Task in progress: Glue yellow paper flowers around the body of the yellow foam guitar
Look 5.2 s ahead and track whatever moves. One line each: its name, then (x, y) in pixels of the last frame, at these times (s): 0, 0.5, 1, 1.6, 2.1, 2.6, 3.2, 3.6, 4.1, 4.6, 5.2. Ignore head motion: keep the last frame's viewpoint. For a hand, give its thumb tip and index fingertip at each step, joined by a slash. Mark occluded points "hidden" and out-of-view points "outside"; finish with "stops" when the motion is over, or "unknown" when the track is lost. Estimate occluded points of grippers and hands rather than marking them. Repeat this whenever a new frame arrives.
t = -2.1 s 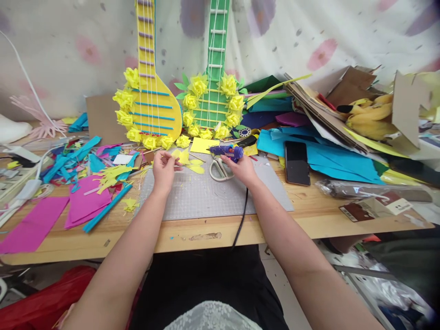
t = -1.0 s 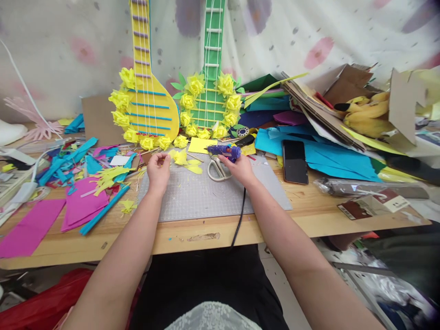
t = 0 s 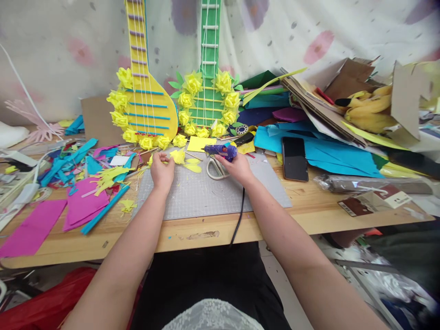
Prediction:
purple hot glue gun: (222, 150) (222, 151) (223, 150) (224, 149) (225, 148) (226, 147) (232, 145) (230, 145) (227, 148) (216, 156) (213, 158)
left hand: (172, 159)/(166, 157) (175, 159)/(169, 154) (168, 151)/(161, 143) (178, 155)/(174, 144) (174, 153)/(173, 147) (176, 150)/(174, 151) (194, 169)/(192, 166) (193, 167)/(191, 168) (188, 163)/(189, 164) (185, 163)/(185, 173) (186, 164)/(186, 172)
right hand: (216, 156)/(219, 156) (216, 157)/(219, 156) (217, 155)/(219, 156) (217, 153)/(221, 154) (218, 153)/(222, 155) (218, 152)/(222, 155) (223, 149)/(225, 156) (222, 150)/(224, 156) (219, 152)/(223, 159) (210, 161)/(215, 167) (208, 164)/(210, 164)

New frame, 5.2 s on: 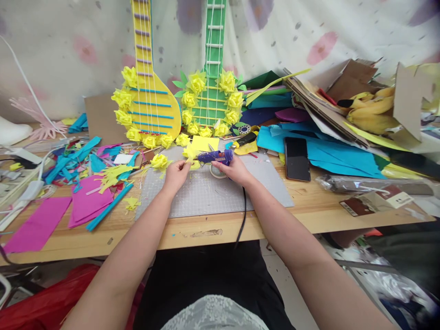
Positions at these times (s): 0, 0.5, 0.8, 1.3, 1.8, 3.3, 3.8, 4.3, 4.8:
purple hot glue gun: (217, 157) (217, 156) (216, 158) (217, 156) (227, 148) (235, 144) stops
yellow paper petal: (194, 164) (195, 163) (193, 164) (194, 163) (167, 160) hidden hidden hidden hidden
left hand: (190, 163)/(190, 171) (192, 165)/(190, 173) (189, 164)/(188, 173) (191, 165)/(188, 174) (175, 153)/(179, 147) (189, 154)/(186, 147) (189, 152)/(184, 146) (180, 142)/(180, 142) (193, 167)/(191, 165)
right hand: (211, 163)/(213, 163) (212, 162)/(213, 163) (210, 164)/(212, 162) (211, 163)/(212, 160) (220, 153)/(222, 153) (227, 147)/(226, 153) (227, 146)/(227, 153) (227, 146)/(227, 153) (224, 149)/(226, 156)

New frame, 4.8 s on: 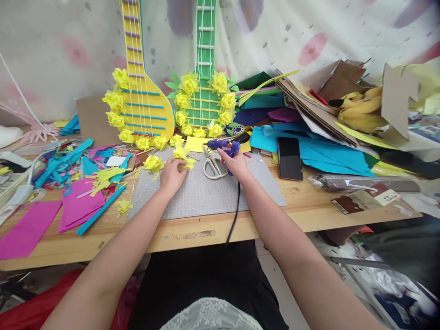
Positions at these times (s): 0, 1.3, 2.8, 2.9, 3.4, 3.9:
purple hot glue gun: (225, 146) (210, 157) (219, 149) (221, 147) (223, 145) (226, 143)
yellow paper petal: (187, 165) (188, 163) (185, 161) (185, 161) (184, 163) (172, 142)
left hand: (187, 168)/(185, 166) (187, 167)/(185, 166) (185, 166)/(177, 165) (185, 165)/(179, 165) (185, 167)/(181, 164) (174, 143)/(168, 143)
right hand: (217, 150)/(220, 157) (205, 164)/(206, 164) (213, 154)/(218, 161) (215, 151)/(219, 161) (218, 146)/(221, 158) (221, 144)/(223, 157)

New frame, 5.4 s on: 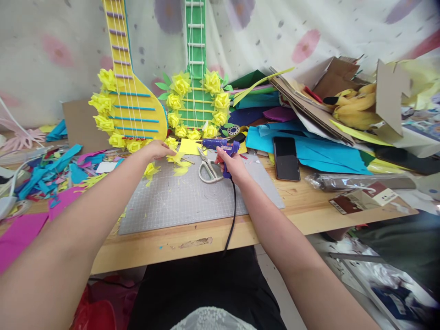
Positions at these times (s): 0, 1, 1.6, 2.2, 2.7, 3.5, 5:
purple hot glue gun: (222, 146) (222, 147) (218, 149) (215, 151) (212, 154) (204, 163) (205, 163)
left hand: (177, 158)/(170, 151) (165, 143)/(163, 144) (179, 174)/(176, 175) (181, 178)/(177, 175) (180, 178)/(176, 175) (175, 172)/(176, 175) (175, 171)/(178, 172)
right hand: (216, 146)/(218, 160) (215, 148)/(218, 161) (213, 151)/(215, 163) (209, 154)/(213, 164) (205, 159)/(209, 167) (198, 170)/(201, 169) (198, 170)/(201, 167)

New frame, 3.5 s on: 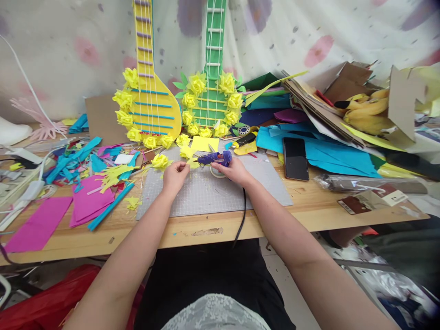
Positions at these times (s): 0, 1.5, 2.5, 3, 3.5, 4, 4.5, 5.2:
purple hot glue gun: (217, 159) (217, 158) (219, 156) (216, 159) (225, 151) (227, 148) (229, 148) (236, 144)
yellow paper petal: (193, 164) (194, 163) (195, 162) (194, 164) (176, 154) (183, 139) (186, 139) hidden
left hand: (188, 166)/(189, 169) (188, 164)/(190, 166) (190, 166)/(191, 169) (190, 165)/(191, 168) (175, 156)/(172, 155) (184, 146)/(180, 142) (186, 143)/(183, 142) (192, 145)/(195, 141)
right hand: (211, 165)/(213, 164) (211, 164)/(213, 163) (212, 162)/(213, 161) (210, 165)/(212, 163) (218, 155)/(220, 158) (220, 152)/(224, 160) (222, 151)/(224, 158) (230, 146)/(233, 159)

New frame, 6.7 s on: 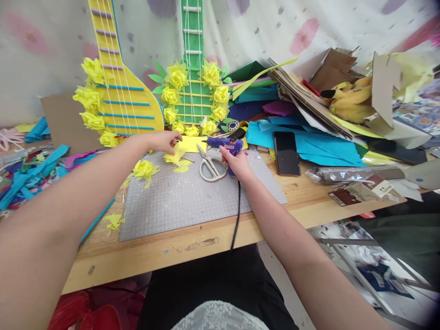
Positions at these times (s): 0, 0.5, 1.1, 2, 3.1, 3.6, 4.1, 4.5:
purple hot glue gun: (226, 145) (226, 144) (224, 145) (222, 147) (208, 160) stops
partly made yellow paper flower: (175, 157) (170, 153) (167, 154) (162, 155) stops
right hand: (219, 147)/(223, 160) (220, 146)/(224, 158) (218, 148)/(222, 160) (216, 150)/(217, 158) (203, 168)/(209, 170) (202, 168)/(204, 165) stops

